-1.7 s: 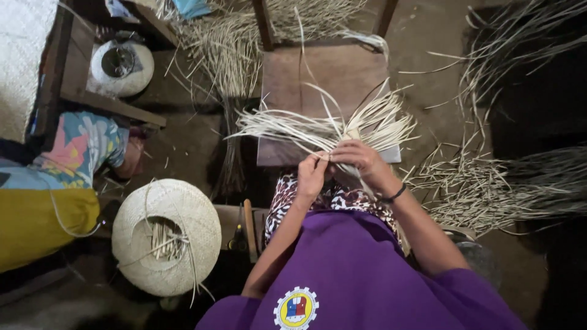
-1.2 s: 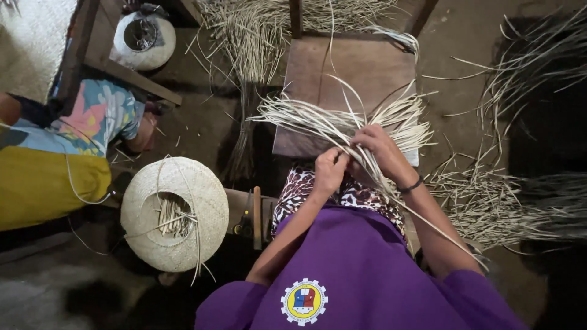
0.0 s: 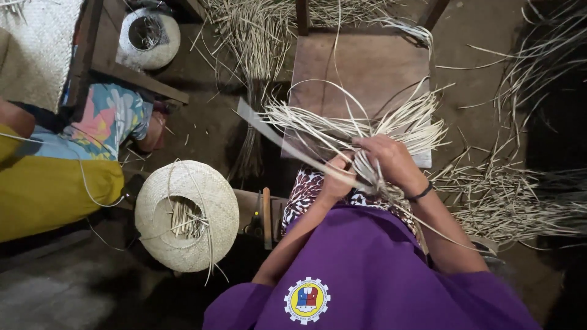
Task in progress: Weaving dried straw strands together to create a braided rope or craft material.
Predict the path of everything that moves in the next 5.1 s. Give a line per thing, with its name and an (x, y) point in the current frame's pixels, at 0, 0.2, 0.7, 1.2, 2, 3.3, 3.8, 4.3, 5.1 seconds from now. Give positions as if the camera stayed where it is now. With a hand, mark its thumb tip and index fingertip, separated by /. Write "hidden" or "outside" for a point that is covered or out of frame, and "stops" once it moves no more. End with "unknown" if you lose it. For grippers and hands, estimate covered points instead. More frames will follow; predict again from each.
partly woven straw piece with loose strands: (365, 140) (365, 137) (367, 137) (372, 146) (368, 154) (367, 149) (367, 148) (369, 173) (373, 154)
left hand: (358, 159)/(361, 156) (351, 159)/(358, 158) (359, 162)/(362, 160) (362, 166)/(369, 165) (353, 166)/(357, 166) (347, 169)/(343, 173) (356, 169)/(352, 177) (355, 167)/(360, 165) (321, 128)/(320, 124)
right hand: (366, 149)/(354, 145) (368, 154)/(358, 151) (366, 152)/(360, 143) (376, 164)/(370, 157) (364, 171)/(361, 167) (356, 157)/(361, 156) (348, 188)/(351, 150) (469, 105)/(437, 89) (387, 189)/(387, 186)

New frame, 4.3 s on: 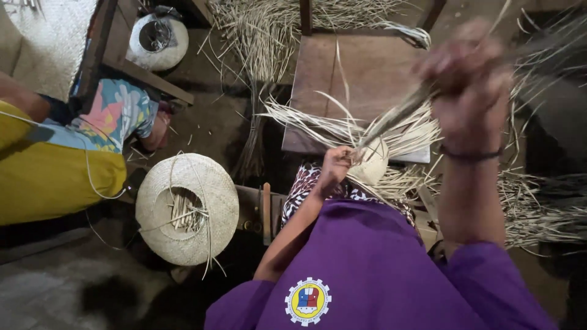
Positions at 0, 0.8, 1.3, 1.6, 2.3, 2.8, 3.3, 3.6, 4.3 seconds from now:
partly woven straw piece with loose strands: (367, 156) (372, 144) (369, 146) (365, 145) (372, 146) (367, 140) (371, 141) (373, 138) (368, 145)
left hand: (354, 156)/(359, 154) (321, 120)/(320, 116) (324, 103)/(318, 104) (298, 101)/(301, 103) (357, 147)/(361, 149) (356, 151)/(354, 149) (356, 147)/(355, 151) (371, 152)/(367, 145) (358, 157)/(377, 155)
right hand: (461, 70)/(431, 60) (385, 178)/(386, 176) (404, 183)/(406, 180) (428, 199)/(429, 194) (380, 152)/(384, 145) (362, 145)/(360, 139) (345, 154)/(351, 153) (365, 159)/(357, 152) (326, 120)/(343, 78)

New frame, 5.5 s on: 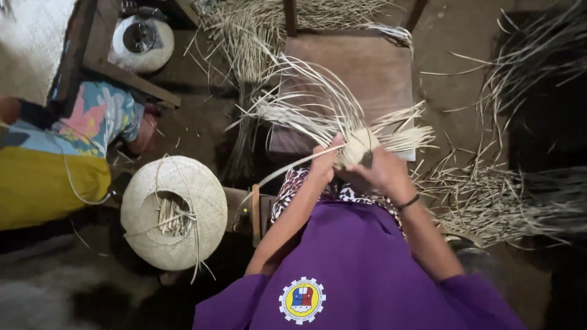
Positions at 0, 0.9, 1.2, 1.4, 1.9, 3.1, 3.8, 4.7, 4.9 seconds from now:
partly woven straw piece with loose strands: (359, 146) (349, 145) (347, 148) (349, 149) (346, 146) (349, 146) (348, 142) stops
left hand: (344, 133)/(343, 141) (321, 134)/(328, 148) (314, 171)/(311, 181) (315, 157)/(302, 164) (326, 165)/(326, 165) (331, 160)/(333, 159) (334, 158)/(335, 154) (334, 160)/(330, 159) (332, 158)/(330, 160)
right hand: (351, 165)/(373, 160) (347, 167)/(360, 181) (346, 173)/(359, 185) (351, 176)/(361, 184) (341, 166)/(356, 179) (355, 144)/(338, 139) (340, 154)/(335, 145) (344, 165)/(342, 157) (338, 155)/(336, 150)

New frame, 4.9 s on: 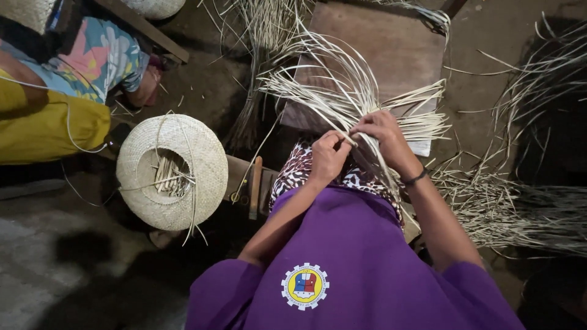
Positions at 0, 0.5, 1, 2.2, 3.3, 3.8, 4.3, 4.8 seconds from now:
left hand: (348, 141)/(346, 143) (351, 140)/(355, 139) (354, 144)/(356, 140) (353, 146)/(355, 137) (349, 141)/(353, 138) (351, 148)/(357, 140) stops
right hand: (356, 138)/(355, 133) (362, 153)/(360, 139) (359, 132)/(351, 129) (354, 139)/(348, 132) (360, 149)/(358, 145) (356, 141)/(353, 137) (362, 149)/(359, 145) (354, 135)/(353, 132)

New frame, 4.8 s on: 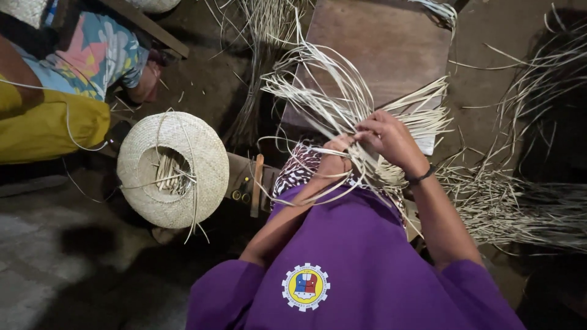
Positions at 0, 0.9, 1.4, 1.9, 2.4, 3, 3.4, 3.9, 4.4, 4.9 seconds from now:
partly woven straw piece with loose strands: (368, 128) (371, 125) (359, 121) (349, 112) (363, 120) (358, 118) (369, 121) (373, 122) (369, 123) (367, 124)
left hand: (356, 150)/(362, 141) (359, 139)/(361, 131) (309, 80)/(306, 82) (282, 62)/(280, 68) (289, 94)/(301, 109) (349, 127)/(345, 131) (353, 137)/(349, 127) (352, 134)/(353, 130) (360, 158)/(353, 158) (345, 135)/(344, 141)
right hand: (358, 135)/(357, 131) (359, 154)/(360, 143) (403, 183)/(399, 179) (432, 199)/(425, 193) (458, 171)/(491, 160) (353, 121)/(349, 113) (358, 125)/(362, 123) (331, 146)/(330, 143) (396, 127)/(396, 122) (383, 148)/(384, 135)

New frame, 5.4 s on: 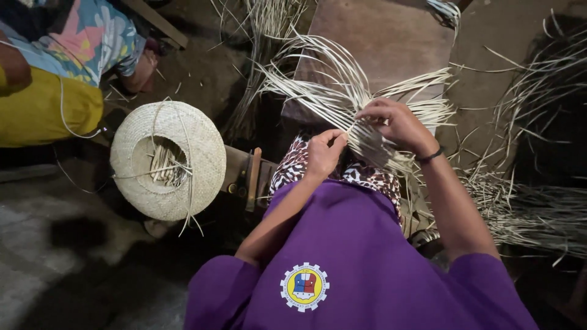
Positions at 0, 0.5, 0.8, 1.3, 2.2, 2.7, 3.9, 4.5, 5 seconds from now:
right hand: (371, 127)/(357, 117) (383, 139)/(354, 114) (363, 133)/(349, 130) (349, 126)/(350, 124) (358, 141)/(357, 134) (352, 130)/(348, 126) (354, 130)/(345, 124) (349, 133)/(346, 127) (349, 133)/(344, 128)

